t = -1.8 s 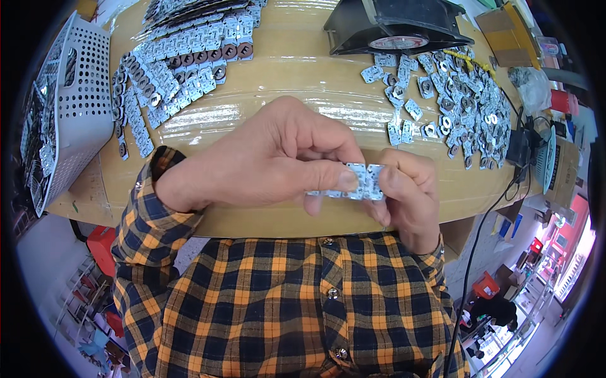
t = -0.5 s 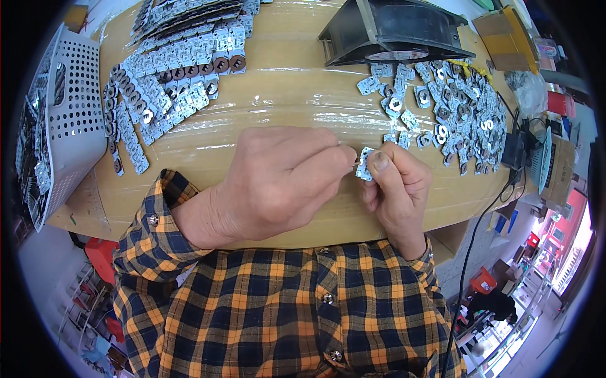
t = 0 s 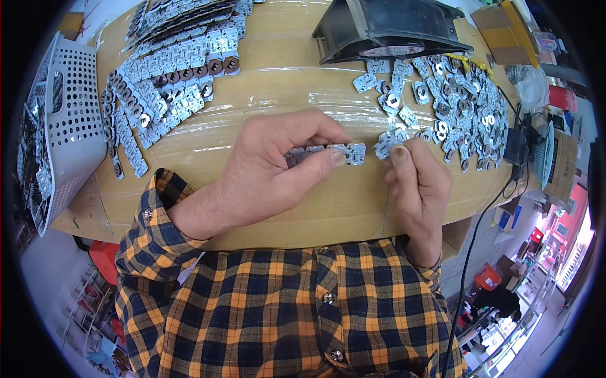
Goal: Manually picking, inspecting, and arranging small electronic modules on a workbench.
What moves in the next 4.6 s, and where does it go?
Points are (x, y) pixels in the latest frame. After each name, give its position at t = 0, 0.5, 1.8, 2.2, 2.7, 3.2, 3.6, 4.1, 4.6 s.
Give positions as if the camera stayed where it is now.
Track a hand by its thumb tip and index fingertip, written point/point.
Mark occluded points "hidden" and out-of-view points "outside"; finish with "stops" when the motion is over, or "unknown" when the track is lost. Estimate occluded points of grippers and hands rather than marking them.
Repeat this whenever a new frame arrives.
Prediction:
short strip of circuit modules: (324, 154) (342, 152) (340, 145) (345, 139) (346, 149) (333, 149) (337, 152) (334, 136) (361, 143)
small circuit module: (356, 154) (377, 162) (375, 144) (369, 145) (373, 147) (380, 123) stops
small circuit module: hidden hidden hidden hidden hidden (361, 158) (362, 164) (385, 149) (376, 151)
coin cell battery: hidden (389, 163) hidden hidden hidden (374, 158) (373, 161) hidden hidden
left hand: (334, 158)/(345, 144) (358, 155)/(363, 154) (339, 152)/(364, 137) (335, 141)/(354, 129) (338, 151)/(353, 138) (354, 153)/(367, 141) (358, 160)/(368, 152) (358, 145)/(354, 142) (339, 143)/(364, 130)
right hand: (396, 148)/(402, 165) (391, 161)/(387, 174) (387, 137)/(375, 161) (381, 137)/(372, 165) (388, 136)/(378, 163) (385, 154)/(374, 171) (375, 161)/(369, 171) (398, 137)/(390, 162) (389, 142)/(378, 164)

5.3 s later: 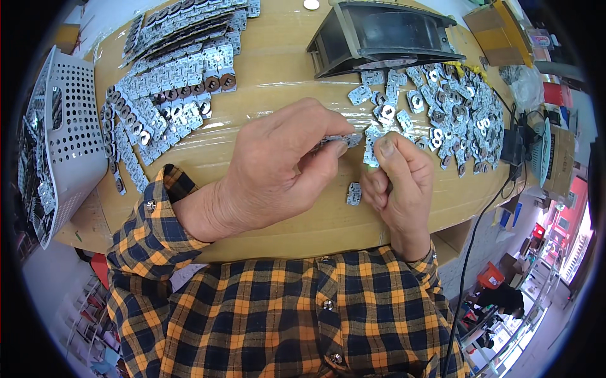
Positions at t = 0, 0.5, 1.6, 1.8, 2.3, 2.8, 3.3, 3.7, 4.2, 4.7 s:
short strip of circuit modules: (338, 142) hidden (344, 159) (347, 157) (342, 146) (344, 150) (344, 145) (357, 160) (358, 158) (358, 154)
small circuit module: hidden hidden (362, 169) (368, 166) (376, 158) (367, 161) (376, 163) hidden hidden hidden
left hand: (330, 146)/(343, 130) (328, 152)/(350, 140) (351, 165)/(364, 155) (353, 164)/(364, 157) (347, 152)/(356, 139) (335, 155)/(352, 141) (342, 157)/(353, 143) (351, 162)/(362, 146) (353, 159)/(364, 145) (349, 161)/(368, 142)
right hand: (385, 140)/(379, 170) (381, 136)/(377, 166) (378, 165)/(369, 176) (373, 166)/(366, 174) (390, 145)/(376, 172) (380, 150)/(367, 175) (404, 149)/(394, 168) (390, 161)/(375, 176) (383, 159)/(371, 176) (393, 146)/(378, 177)

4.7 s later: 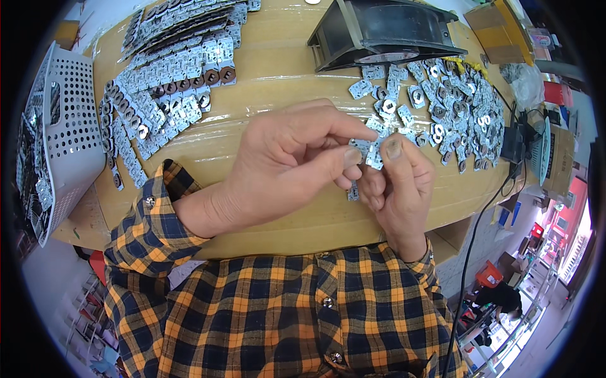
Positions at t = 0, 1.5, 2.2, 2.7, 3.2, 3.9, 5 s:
short strip of circuit modules: (359, 147) (362, 157) (372, 154) hidden hidden hidden hidden
long strip of circuit modules: hidden hidden hidden hidden (211, 24) (316, 145) (292, 152)
coin cell battery: hidden (376, 159) hidden hidden hidden (403, 127) (343, 172)
left hand: (350, 154)/(369, 136) (354, 156)/(363, 143) (358, 149)/(364, 143) (329, 124)/(335, 109) (182, 65)/(193, 43) (298, 149)/(302, 130) (260, 146)/(245, 111)
right hand: (394, 140)/(379, 171) (384, 158)/(370, 174) (390, 146)/(372, 176) (409, 161)/(399, 167) (389, 119)/(396, 122) (409, 129)/(386, 127) (343, 173)/(337, 188)

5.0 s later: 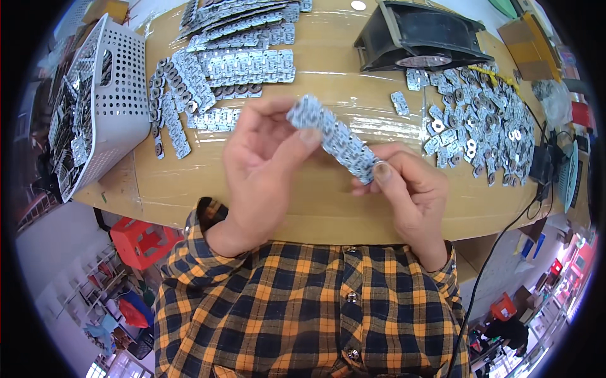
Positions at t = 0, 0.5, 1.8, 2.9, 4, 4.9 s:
long strip of circuit modules: (335, 139) (376, 160) (369, 161) (373, 128) (365, 147) (364, 150)
small circuit module: hidden (408, 156) (408, 163) (403, 138) (414, 134) (414, 134)
coin cell battery: (380, 166) (434, 157) hidden hidden (429, 156) hidden
left hand: (308, 127)/(296, 97) (372, 148)/(374, 147) (382, 171)/(380, 163) (361, 138)/(377, 123) (380, 151)/(384, 146) (369, 153)/(382, 144)
right hand: (380, 167)/(373, 182) (439, 159)/(421, 172) (421, 150)/(406, 178) (412, 131)/(403, 156) (439, 150)/(434, 163) (413, 144)/(403, 168)

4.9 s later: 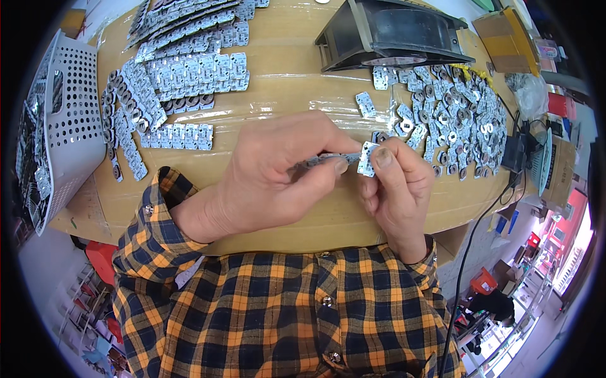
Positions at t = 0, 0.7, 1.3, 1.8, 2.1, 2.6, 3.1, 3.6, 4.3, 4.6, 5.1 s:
long strip of circuit modules: (327, 159) (334, 156) (328, 159) (327, 160) (326, 160) (327, 156) (329, 161) (333, 152) (328, 143) (333, 150) (329, 135)
small circuit module: (367, 159) (364, 157) (365, 155) (354, 135) stops
small circuit module: hidden hidden hidden (359, 164) (358, 167) (355, 163) (363, 165) (365, 159) (369, 149) (364, 154) (407, 145)
coin cell battery: hidden hidden hidden (384, 163) (376, 166) (370, 161) hidden hidden hidden hidden hidden
left hand: (332, 162)/(346, 152) (325, 156)/(347, 144) (329, 155)/(347, 144) (345, 164)/(354, 149) (343, 165)/(353, 154) (342, 158)/(343, 142) (349, 157)/(349, 146) (331, 158)/(353, 147) (324, 150)/(345, 135) (327, 150)/(352, 137) (333, 146)/(345, 126)
right hand: (380, 148)/(370, 172) (377, 147)/(370, 173) (378, 142)/(369, 167) (392, 159)/(385, 172) (379, 164)/(371, 179) (362, 165)/(361, 170) (382, 149)/(371, 176) (378, 151)/(371, 174) (381, 140)/(373, 165) (376, 140)/(371, 167) (416, 152)/(413, 157)

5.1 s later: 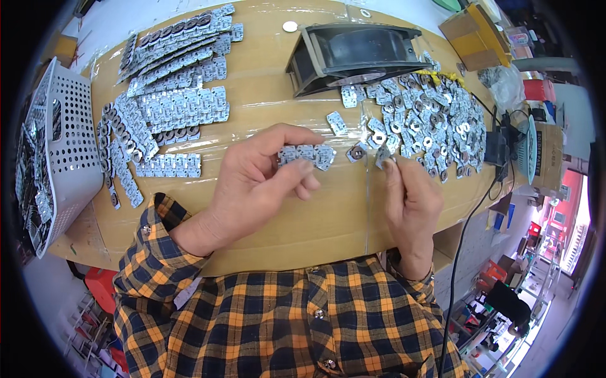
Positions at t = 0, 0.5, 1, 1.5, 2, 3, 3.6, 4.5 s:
long strip of circuit modules: (306, 156) (321, 175) (321, 180) (318, 175) (316, 170) (327, 171) (335, 193) (332, 179)
small circuit module: hidden (340, 181) (340, 189) (346, 179) (343, 181) (371, 160) (351, 158) (351, 158)
small circuit module: hidden hidden hidden hidden hidden (337, 173) (344, 196) (345, 181)
left hand: (310, 165)/(320, 146) (324, 180)/(331, 164) (325, 180)/(337, 170) (318, 180)/(338, 165) (314, 176)/(333, 162) (322, 177)/(327, 163) (332, 197)/(336, 187) (315, 182)/(334, 165)
right hand: (392, 162)/(391, 167) (356, 179)/(349, 188) (355, 176)/(342, 198) (360, 167)/(352, 191) (355, 170)/(349, 193) (382, 156)/(385, 170) (355, 195)/(355, 200) (356, 171)/(349, 190)

